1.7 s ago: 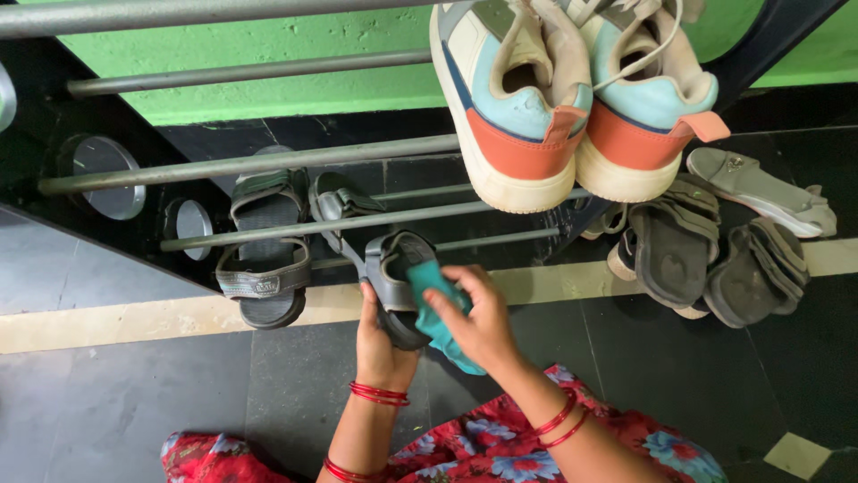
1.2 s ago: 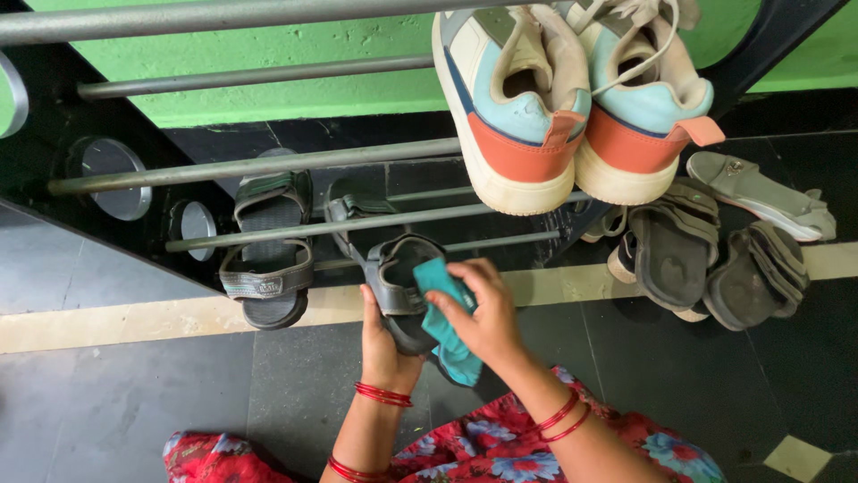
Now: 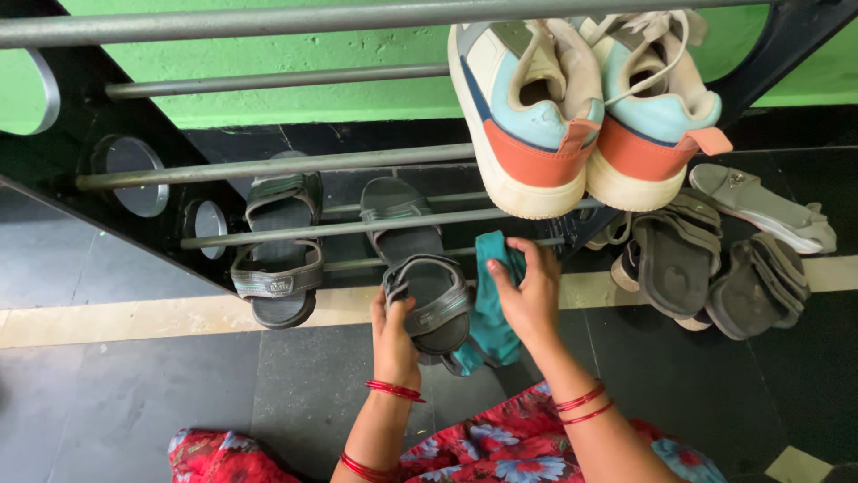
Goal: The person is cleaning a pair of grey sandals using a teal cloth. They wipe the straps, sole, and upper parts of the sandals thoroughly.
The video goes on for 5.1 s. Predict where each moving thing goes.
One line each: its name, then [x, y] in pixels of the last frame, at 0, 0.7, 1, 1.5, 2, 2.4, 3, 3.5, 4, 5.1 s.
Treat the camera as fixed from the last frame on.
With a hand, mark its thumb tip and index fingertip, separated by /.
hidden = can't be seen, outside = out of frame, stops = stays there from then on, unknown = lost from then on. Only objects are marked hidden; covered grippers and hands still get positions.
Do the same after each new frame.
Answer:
grey strapped sandal: [417, 271] [422, 274] [421, 277] [421, 275] [416, 275] [411, 279] [406, 278] [407, 274] [404, 281] [460, 269]
teal cloth: [491, 306] [517, 282] stops
left hand: [399, 300]/[393, 280] [461, 322]/[437, 295] [456, 332]/[437, 295] [460, 323]/[443, 300] [450, 322]/[448, 291] [448, 313]/[453, 306] [437, 297]/[439, 295] [404, 289]/[406, 287] [378, 286]/[381, 286] [426, 293]/[423, 285]
right hand: [493, 260]/[511, 241] [453, 301]/[461, 300] [468, 322]/[456, 296] [456, 331]/[455, 304] [456, 323]/[456, 295] [452, 323]/[456, 301] [440, 308]/[450, 292] [434, 319]/[443, 311] [429, 324]/[437, 319] [480, 273]/[488, 259]

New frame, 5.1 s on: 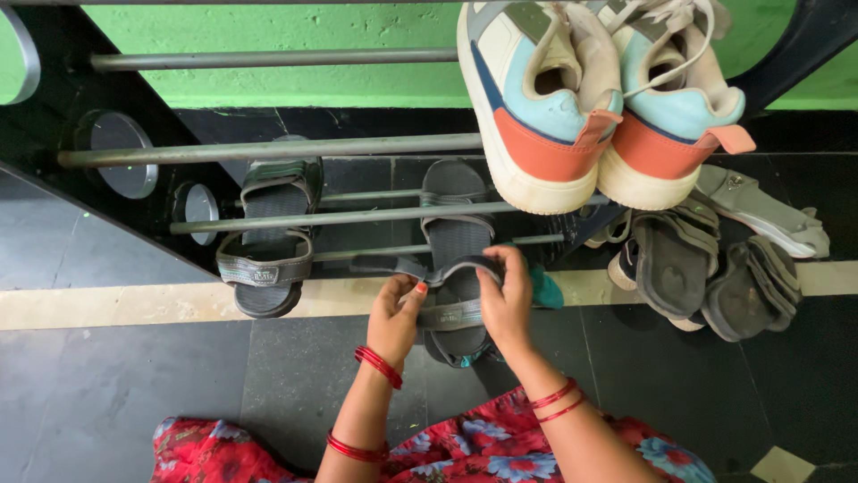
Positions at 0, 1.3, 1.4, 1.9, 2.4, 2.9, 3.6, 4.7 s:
grey strapped sandal: [457, 262] [448, 271] [449, 273] [433, 264] [422, 262] [437, 268] [422, 236] [411, 251]
teal cloth: [542, 288] [542, 288] [504, 295] [475, 262] [503, 268] [505, 262] [506, 293] [506, 293]
left hand: [421, 285]/[419, 277] [411, 275]/[395, 256] [414, 276]/[397, 257] [450, 313]/[435, 288] [451, 306]/[433, 284] [449, 317]/[410, 281] [426, 330]/[387, 284] [372, 304]/[395, 302]
right hand: [478, 267]/[487, 253] [501, 272]/[525, 236] [496, 287]/[524, 241] [474, 281]/[483, 247] [464, 288]/[451, 277] [465, 299]/[494, 297] [445, 290]/[471, 254] [418, 326]/[416, 300]

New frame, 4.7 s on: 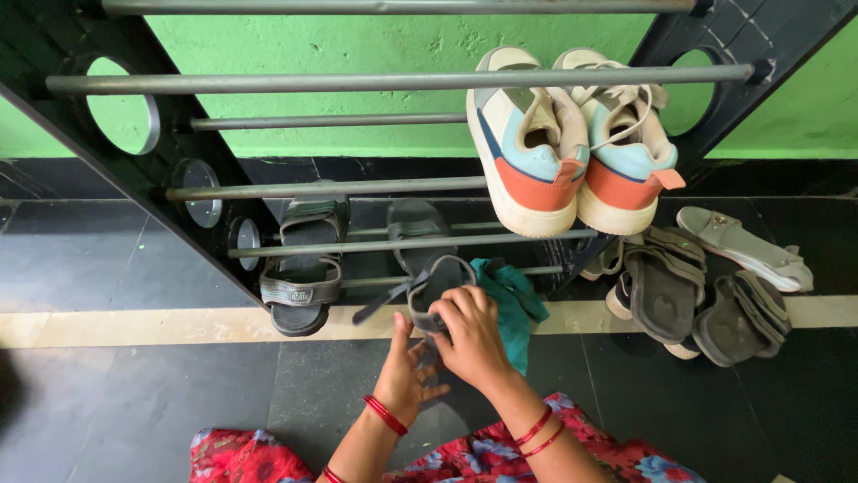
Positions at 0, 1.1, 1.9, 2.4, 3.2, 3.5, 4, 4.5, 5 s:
grey strapped sandal: [429, 271] [405, 292] [401, 283] [405, 285] [400, 293] [402, 294] [404, 304] stops
left hand: [395, 316]/[413, 319] [403, 319]/[428, 326] [400, 317]/[375, 294] [392, 311]/[395, 313] [418, 325]/[408, 321] [427, 346]/[407, 306] [422, 350]/[413, 320] stops
right hand: [434, 335]/[433, 311] [415, 343]/[436, 326] [425, 350]/[449, 342] [431, 334]/[442, 297] [431, 318]/[437, 314] [432, 318]/[434, 320] [443, 308]/[447, 314] [457, 311]/[465, 319] [463, 314]/[463, 317]

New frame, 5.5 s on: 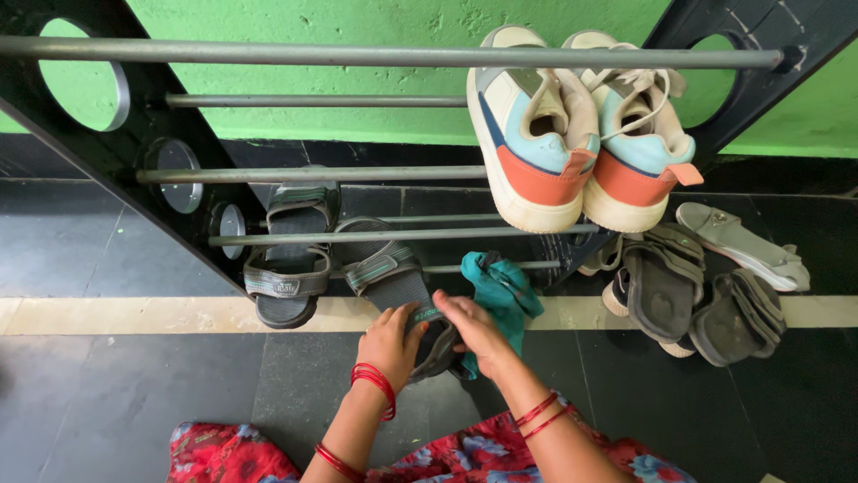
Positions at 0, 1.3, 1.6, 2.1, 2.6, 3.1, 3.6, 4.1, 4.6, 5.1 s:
grey strapped sandal: [398, 291] [400, 290] [400, 290] [399, 292] [399, 296] [396, 301] [392, 266] [378, 266] [372, 262] [382, 269]
teal cloth: [501, 295] [501, 295] [501, 295] [501, 295] [501, 295] [501, 295] [501, 295] [479, 314] [380, 302] [406, 358]
left hand: [425, 323]/[416, 302] [421, 377]/[405, 313] [421, 381]/[404, 323] [404, 356]/[405, 319] [409, 391]/[402, 326] [417, 382]/[356, 318] [411, 314]/[378, 296] [380, 310]/[371, 307] [340, 298]/[380, 287] [351, 294]/[346, 283]
right hand: [444, 298]/[438, 306] [420, 360]/[438, 314] [442, 394]/[436, 325] [445, 389]/[436, 342] [431, 398]/[442, 317] [425, 393]/[446, 312] [405, 362]/[410, 321] [479, 296]/[507, 248] [394, 329]/[399, 286] [405, 354]/[407, 313]

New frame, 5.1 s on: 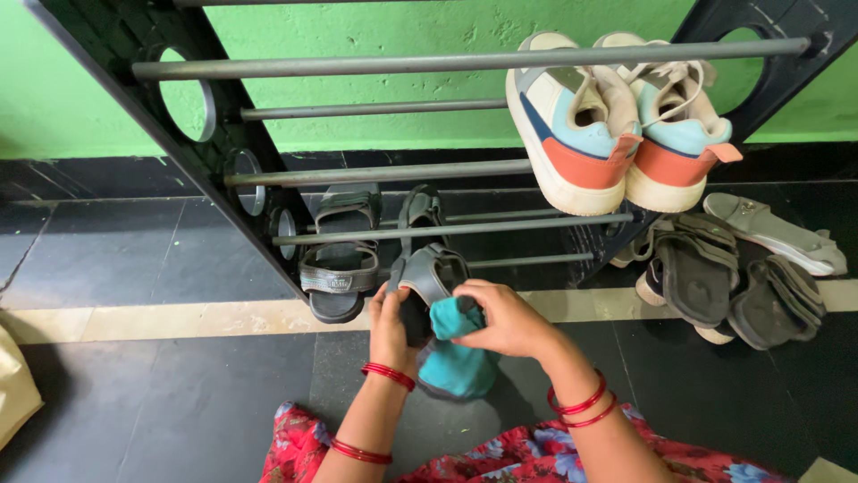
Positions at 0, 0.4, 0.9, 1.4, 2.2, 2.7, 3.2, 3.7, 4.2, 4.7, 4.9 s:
grey strapped sandal: [426, 268] [435, 273] [451, 290] [456, 295] [449, 305] [454, 298] [449, 304] [454, 296] [446, 297] [459, 289] [456, 283]
teal cloth: [456, 349] [471, 356] [481, 257] [494, 309] [470, 328] [483, 326] [474, 333] [500, 319] [479, 303] [474, 328] [444, 364]
left hand: [400, 292]/[392, 283] [421, 296]/[422, 298] [466, 345]/[424, 298] [461, 360]/[431, 289] [447, 363]/[403, 277] [454, 363]/[410, 279] [450, 369]/[401, 295] [458, 336]/[427, 299] [450, 343]/[437, 277] [424, 311]/[422, 316] [411, 301]/[420, 308]
right hand: [457, 344]/[456, 306] [481, 353]/[474, 322] [476, 274]/[496, 232] [492, 261]/[500, 243] [449, 281]/[459, 260] [458, 277]/[483, 260] [448, 286]/[465, 266] [490, 258]/[508, 251] [457, 271]/[475, 243] [464, 303]/[481, 284] [427, 343]/[439, 316]

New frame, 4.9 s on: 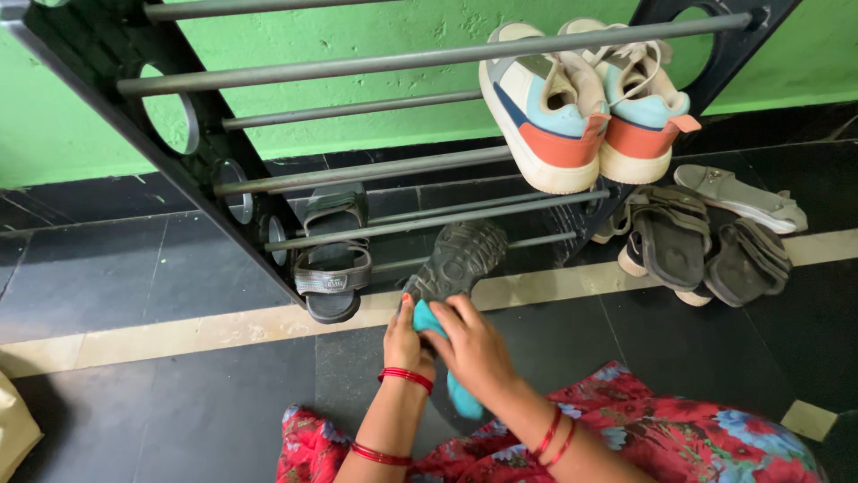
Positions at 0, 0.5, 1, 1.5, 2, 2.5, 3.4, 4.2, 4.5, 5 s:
grey strapped sandal: [449, 272] [449, 283] [451, 280] [469, 266] [491, 247] [497, 249] [431, 266] [418, 288] [426, 277] [435, 276]
teal cloth: [445, 349] [495, 292] [483, 335] [494, 357] [505, 318] [502, 334] [466, 352] [518, 306] [487, 376] [488, 358]
left hand: [407, 293]/[416, 300] [422, 302]/[423, 300] [411, 308]/[425, 311] [460, 323]/[462, 338] [468, 325]/[448, 310] [470, 324]/[453, 311] [426, 293]/[431, 301] [362, 299]/[415, 284] [405, 289]/[431, 286] [422, 296]/[459, 297]
right hand: [427, 330]/[435, 303] [490, 234]/[506, 233] [474, 315]/[481, 292] [478, 322]/[486, 296] [529, 264]/[525, 264] [498, 308]/[549, 273] [483, 342]/[462, 319] [532, 283]/[519, 252] [469, 339]/[448, 296] [478, 332]/[463, 298]

